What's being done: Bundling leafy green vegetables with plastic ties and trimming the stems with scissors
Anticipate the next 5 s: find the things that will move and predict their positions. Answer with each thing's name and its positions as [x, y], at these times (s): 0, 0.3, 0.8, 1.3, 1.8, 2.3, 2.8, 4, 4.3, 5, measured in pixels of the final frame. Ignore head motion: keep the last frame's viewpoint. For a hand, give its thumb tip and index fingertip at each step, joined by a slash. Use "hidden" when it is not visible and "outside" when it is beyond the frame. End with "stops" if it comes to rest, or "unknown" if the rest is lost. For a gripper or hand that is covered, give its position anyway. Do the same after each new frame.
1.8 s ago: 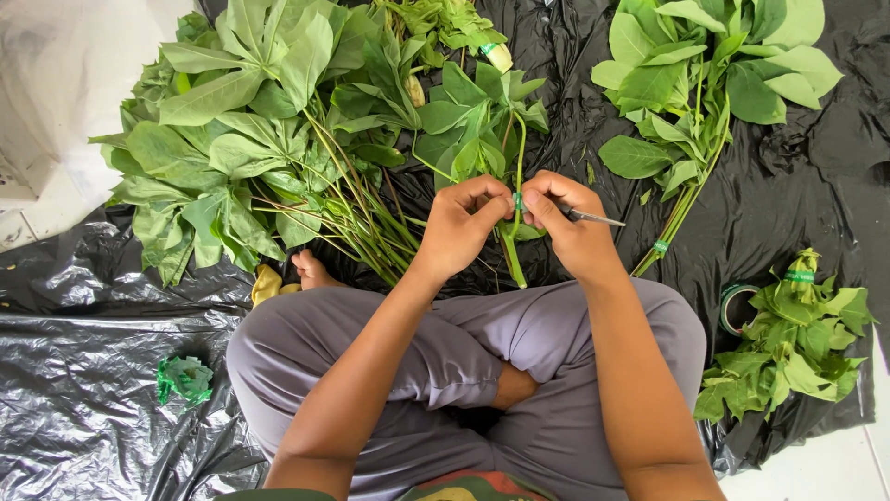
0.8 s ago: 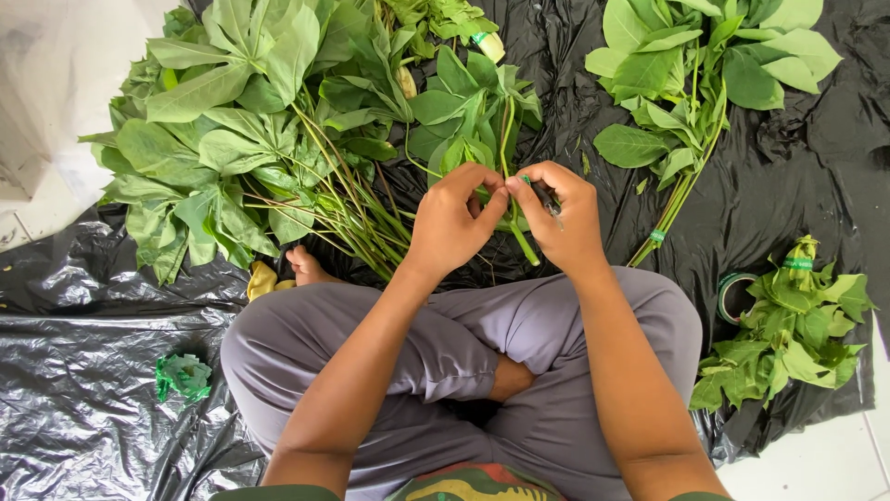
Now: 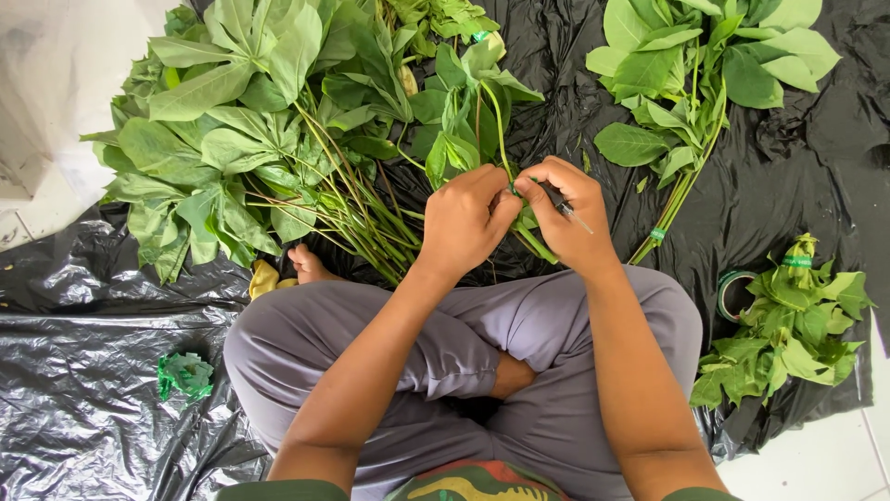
small leafy sprig with green tape on its stem: [476, 136] [472, 138] [543, 136] [501, 139] [488, 136] [475, 131] [469, 129] [492, 138] [496, 137] [509, 132]
small scissors: [566, 210] [565, 214] [668, 180] [582, 213] [576, 218] [581, 217] [581, 214] [588, 207] [582, 199] [584, 197]
left hand: [505, 187]/[495, 209] [499, 186]/[486, 214] [465, 169]/[471, 196] [519, 184]/[528, 176] [508, 182]/[515, 182] [502, 182]/[509, 183] [500, 180]/[506, 183] [502, 187]/[519, 179] [503, 186]/[530, 155] [501, 180]/[522, 179]
right hand: [519, 173]/[517, 193] [518, 174]/[518, 192] [621, 136]/[612, 154] [536, 177]/[529, 192] [528, 180]/[529, 198] [533, 174]/[532, 194] [534, 176]/[534, 196] [531, 189]/[530, 205] [532, 182]/[527, 199] [538, 174]/[532, 193]

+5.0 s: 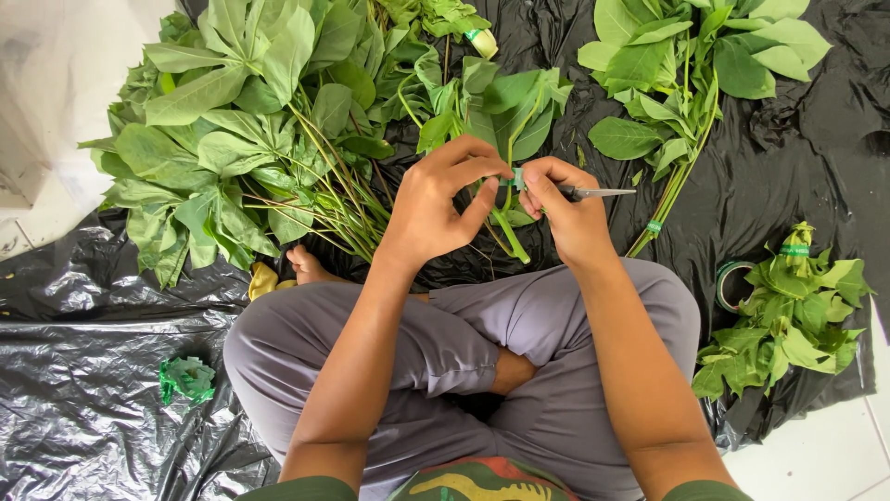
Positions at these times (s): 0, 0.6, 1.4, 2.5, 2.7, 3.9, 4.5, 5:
left hand: [492, 178]/[512, 176] [502, 180]/[506, 175] [503, 174]/[505, 176] [494, 176]/[506, 171] [475, 171]/[510, 169] [509, 180]/[511, 171] [501, 182]/[508, 182] [502, 179]/[514, 181]
right hand: [530, 170]/[523, 190] [531, 169]/[518, 184] [533, 167]/[520, 184] [539, 171]/[530, 189] [536, 172]/[525, 188] [535, 167]/[524, 171] [528, 169]/[516, 179] [534, 171]/[524, 182]

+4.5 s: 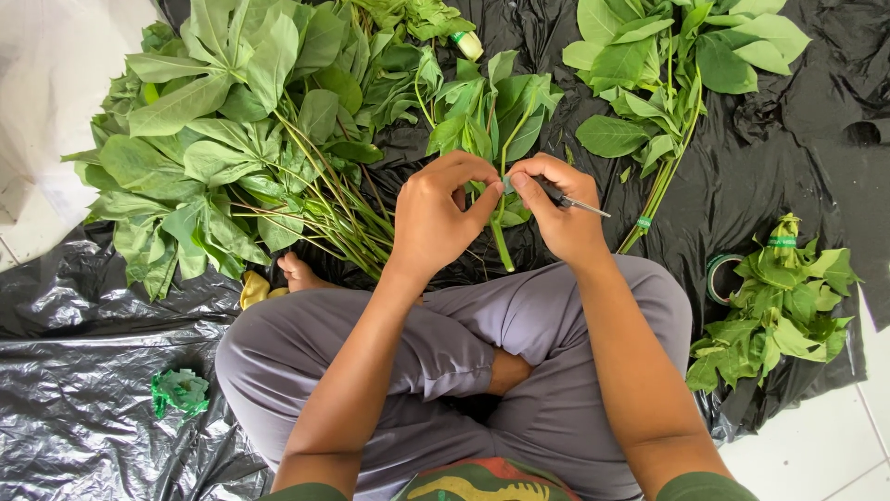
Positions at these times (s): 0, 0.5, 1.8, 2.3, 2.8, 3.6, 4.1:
small scissors: [562, 199] [569, 194] [577, 180] [569, 178] [567, 177] [580, 188] [568, 202]
left hand: [490, 184]/[497, 185] [491, 182]/[503, 183] [504, 180]/[516, 179] [507, 186]/[517, 184] [508, 185]/[523, 179] [502, 168]/[512, 167] [504, 172]/[521, 174]
right hand: [517, 171]/[506, 182] [523, 173]/[514, 184] [530, 170]/[521, 176] [535, 169]/[524, 175] [537, 172]/[523, 180] [539, 164]/[529, 191] [525, 173]/[525, 201]

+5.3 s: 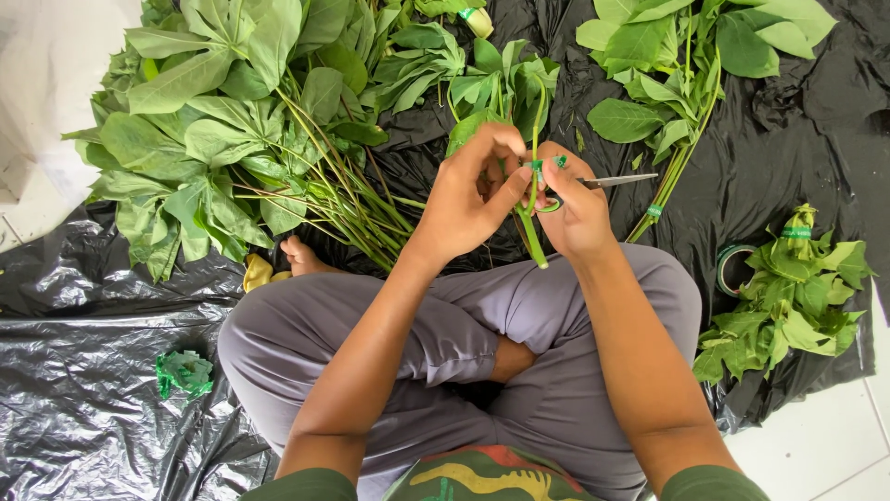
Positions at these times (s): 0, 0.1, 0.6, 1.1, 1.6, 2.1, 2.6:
left hand: [521, 169]/[522, 154] [518, 166]/[518, 148] [512, 159]/[524, 155] [523, 173]/[526, 153] [518, 168]/[527, 147] [503, 162]/[522, 141] [505, 169]/[517, 129]
right hand: [551, 164]/[550, 189] [548, 163]/[544, 190] [549, 158]/[534, 190] [549, 157]/[533, 180] [562, 148]/[534, 170] [523, 154]/[517, 137] [524, 158]/[523, 153]

